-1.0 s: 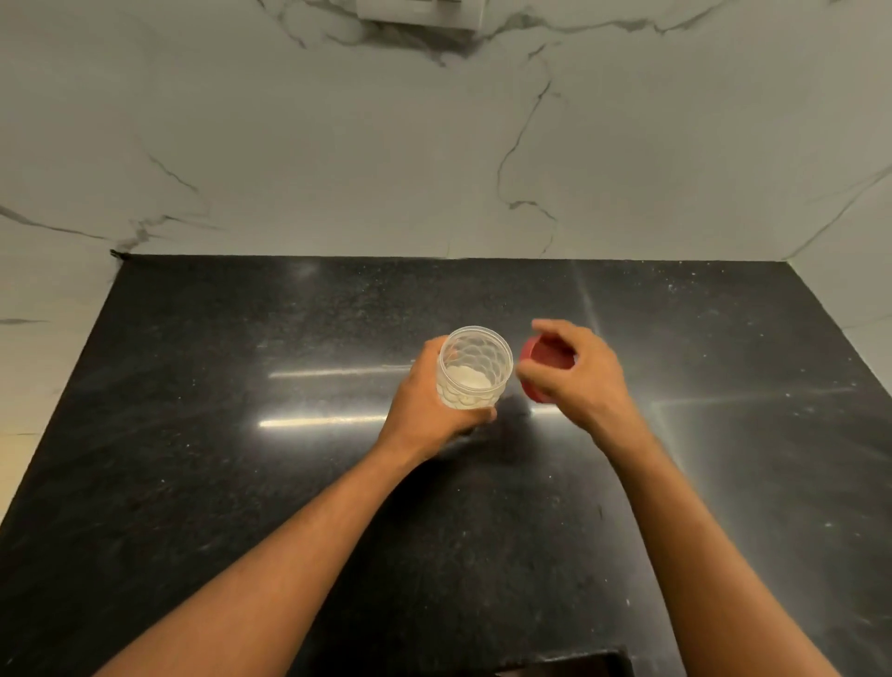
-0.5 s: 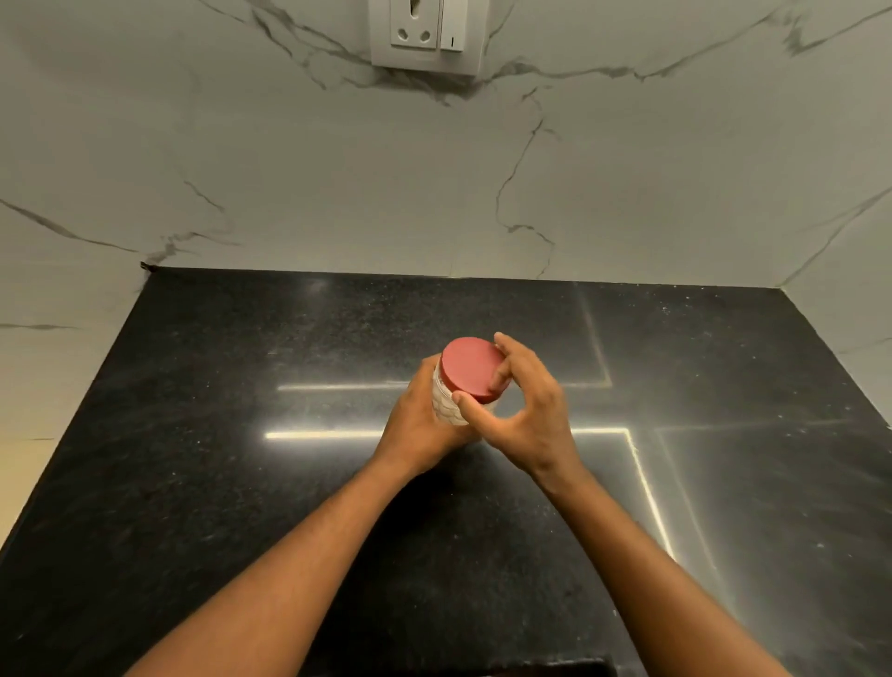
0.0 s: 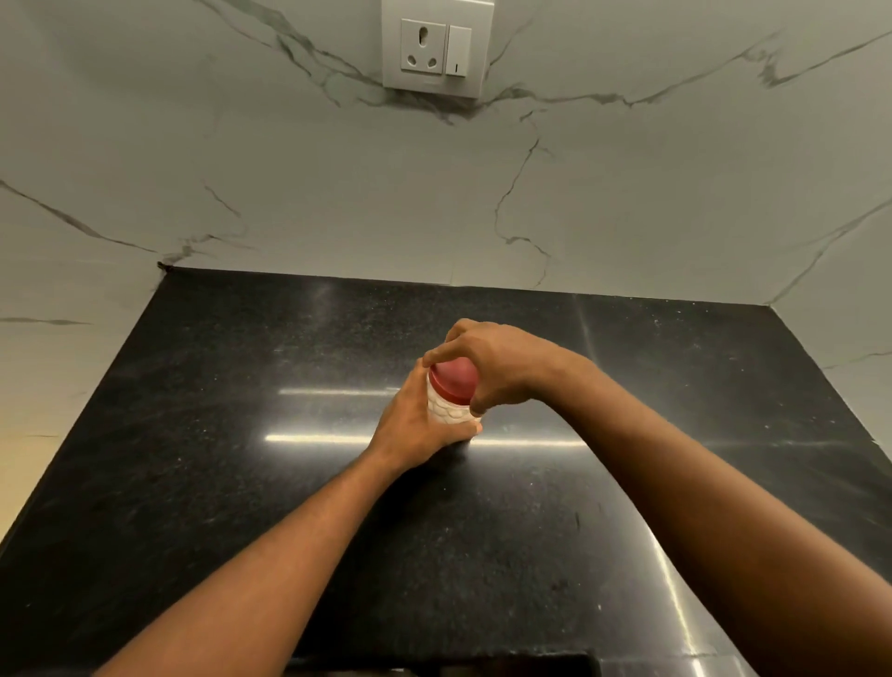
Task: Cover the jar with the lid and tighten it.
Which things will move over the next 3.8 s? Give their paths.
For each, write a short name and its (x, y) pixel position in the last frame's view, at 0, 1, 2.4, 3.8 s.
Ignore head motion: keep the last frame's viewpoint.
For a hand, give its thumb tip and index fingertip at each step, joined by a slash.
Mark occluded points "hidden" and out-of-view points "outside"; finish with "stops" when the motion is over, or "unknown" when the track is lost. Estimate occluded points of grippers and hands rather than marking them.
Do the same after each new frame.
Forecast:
clear textured jar: (450, 402) (450, 404) (452, 409) (459, 381)
round red lid: (457, 374) (454, 378) (454, 376) (463, 348)
left hand: (486, 427)/(449, 359) (483, 433)/(455, 367) (483, 435)/(454, 363) (458, 407)/(440, 347)
right hand: (473, 408)/(421, 353) (469, 411)/(420, 366) (416, 372)/(485, 374) (448, 392)/(478, 343)

